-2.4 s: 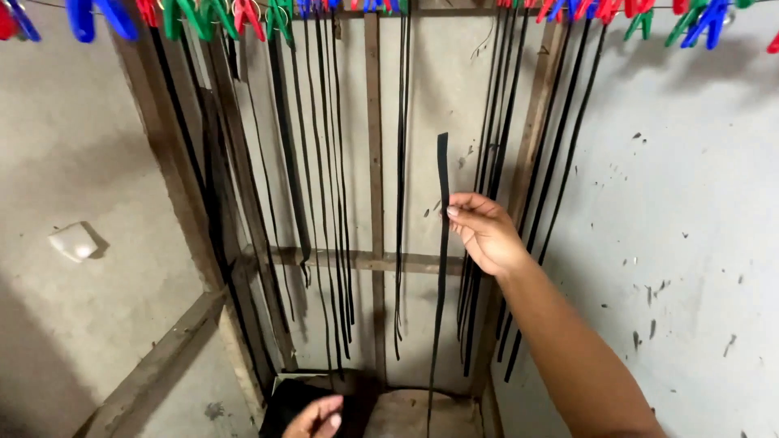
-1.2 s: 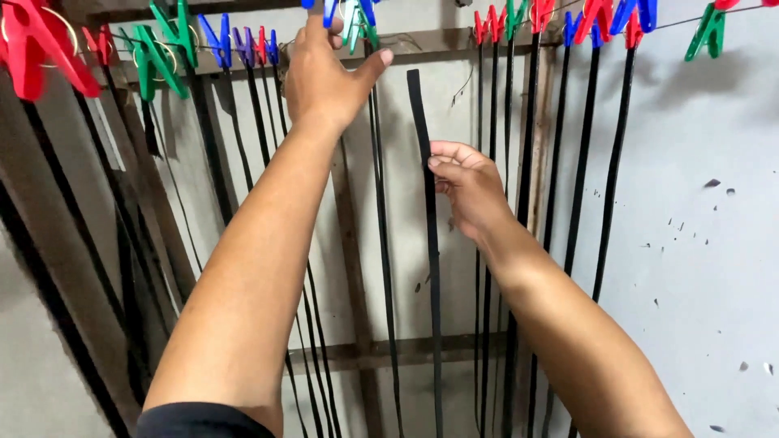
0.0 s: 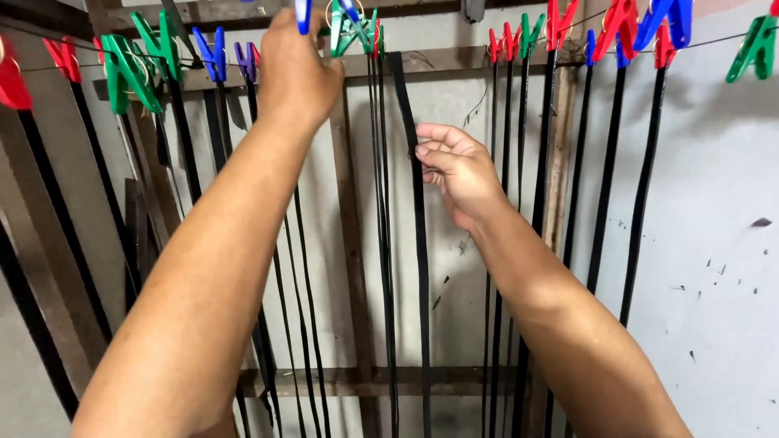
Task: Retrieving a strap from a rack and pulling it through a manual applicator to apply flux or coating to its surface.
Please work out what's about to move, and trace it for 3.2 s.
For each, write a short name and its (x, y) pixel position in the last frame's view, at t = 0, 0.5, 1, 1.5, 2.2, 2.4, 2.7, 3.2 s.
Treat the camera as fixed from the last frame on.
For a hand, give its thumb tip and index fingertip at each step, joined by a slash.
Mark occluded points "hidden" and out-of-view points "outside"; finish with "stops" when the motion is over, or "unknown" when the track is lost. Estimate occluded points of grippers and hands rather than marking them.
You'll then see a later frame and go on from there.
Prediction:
black strap: (421, 243) (428, 237) (425, 238) (421, 238) (406, 231) (403, 230) (396, 231) (388, 239)
left hand: (337, 66)/(330, 15) (296, 23)/(294, 6) (299, 43)/(302, 36) (304, 51)/(299, 34) (327, 33)/(337, 42) (332, 29)/(350, 30) (341, 40)/(357, 14) (335, 40)/(348, 35)
right hand: (419, 152)/(416, 131) (421, 146)/(412, 124) (416, 143)/(405, 124) (415, 143)/(405, 122) (409, 157)/(398, 139) (416, 178)/(397, 166) (416, 212)/(394, 201) (409, 250)/(390, 237)

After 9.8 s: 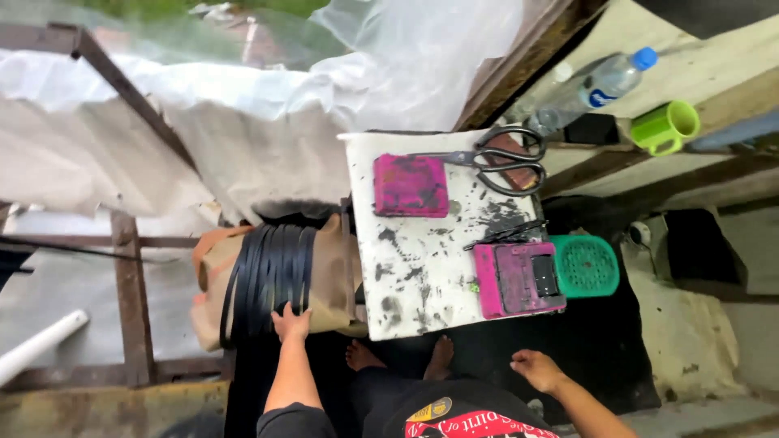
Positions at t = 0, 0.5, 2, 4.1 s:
black strap: hidden (312, 274) (408, 360) (458, 366)
left hand: (310, 307)/(289, 303) (304, 304)/(288, 303) (333, 350)/(339, 343) outside/(316, 413)
right hand: (511, 364)/(512, 358) (523, 380)/(525, 378) (475, 367)/(479, 377) (586, 358)/(579, 351)

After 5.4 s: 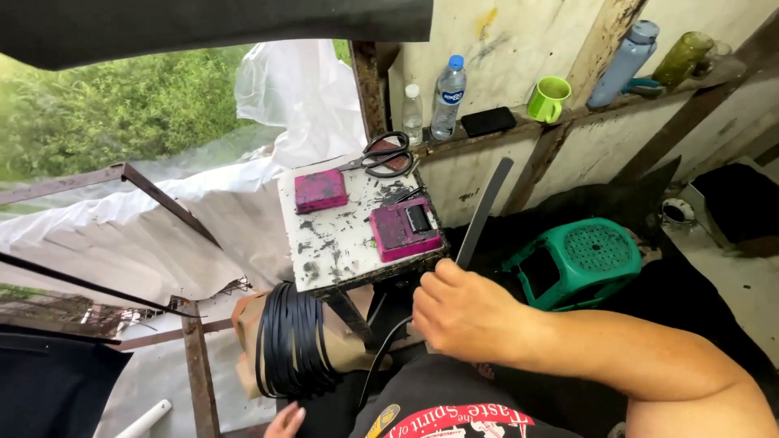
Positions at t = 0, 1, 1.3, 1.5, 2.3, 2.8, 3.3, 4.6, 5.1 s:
black strap: (399, 326) (377, 381) (372, 372) (370, 370) (387, 355) (449, 345) (340, 358) (357, 348) (348, 344)
black strap: (91, 286) (91, 286) (91, 286) (91, 286) (78, 290) (109, 300) (133, 298) (170, 258) (174, 261)
right hand: (412, 305)/(437, 312) (440, 342)/(440, 329) (428, 357)/(428, 346) (418, 367)/(420, 358) (445, 353)/(446, 346) (468, 353)/(467, 344) (371, 372)/(364, 338) (382, 334)/(388, 333) (366, 336)/(368, 339)

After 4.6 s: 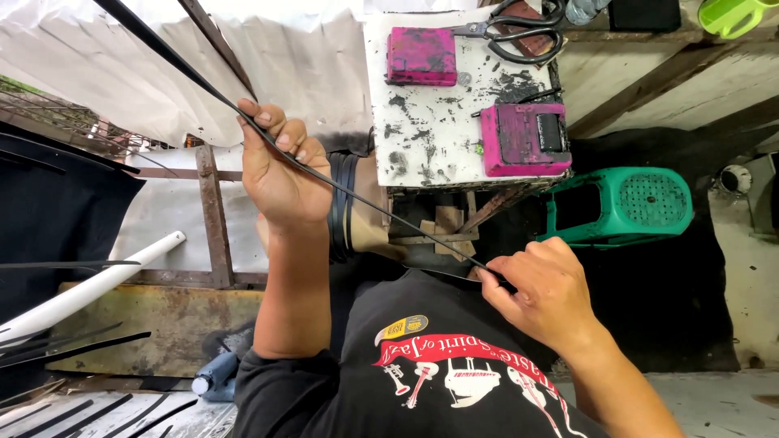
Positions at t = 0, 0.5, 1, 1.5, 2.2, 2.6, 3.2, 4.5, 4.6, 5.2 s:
black strap: (450, 276) (446, 273) (421, 257) (431, 265) (439, 263) (505, 254) (509, 133) (493, 114) (489, 104) (434, 98)
black strap: (237, 109) (239, 114) (212, 106) (84, 61) (165, 110) stops
left hand: (243, 126)/(245, 99) (231, 125)/(234, 94) (222, 132)/(229, 107) (172, 135)/(175, 124) (297, 177)/(294, 159) (461, 259)/(470, 255) (461, 182)/(457, 172) (485, 135)/(491, 126) (471, 132)/(481, 121) (375, 125)/(384, 116)
right hand: (484, 269)/(492, 271) (471, 270)/(473, 273) (454, 264)/(452, 256) (462, 266)/(456, 261) (473, 280)/(467, 277) (588, 256)/(562, 248) (637, 134)/(633, 133) (572, 118)/(575, 115) (569, 117)/(572, 114) (556, 125)/(550, 112)

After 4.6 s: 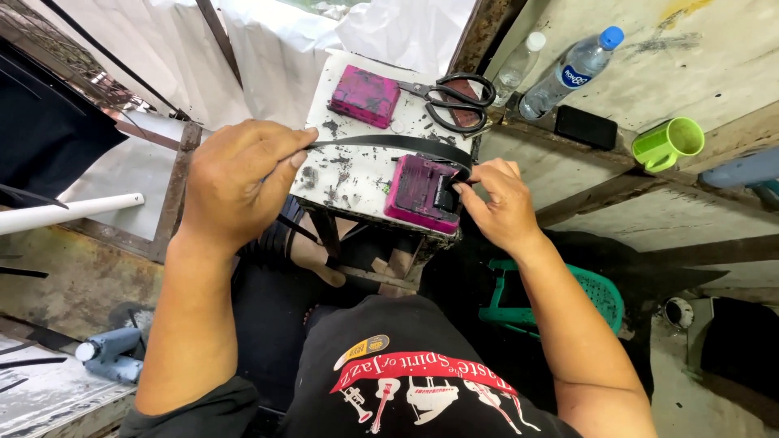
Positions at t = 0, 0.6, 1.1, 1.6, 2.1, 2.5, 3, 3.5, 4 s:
black strap: (365, 140) (321, 120) (333, 149) (355, 158) (376, 167) (397, 173) (422, 181) (453, 190) (437, 168)
left hand: (301, 145)/(316, 140) (244, 120)/(253, 115) (262, 124)/(261, 125) (295, 136)/(293, 140) (328, 151)/(329, 151) (352, 160)/(353, 157) (387, 169)/(385, 167) (430, 181)/(423, 180) (389, 154)/(390, 147)
right hand: (461, 183)/(463, 181) (445, 185)/(439, 171) (445, 184)/(438, 184) (467, 192)/(458, 192) (498, 204)/(488, 203) (522, 208)/(513, 208) (554, 216)/(544, 216) (592, 229)/(584, 228) (562, 213)/(555, 213)

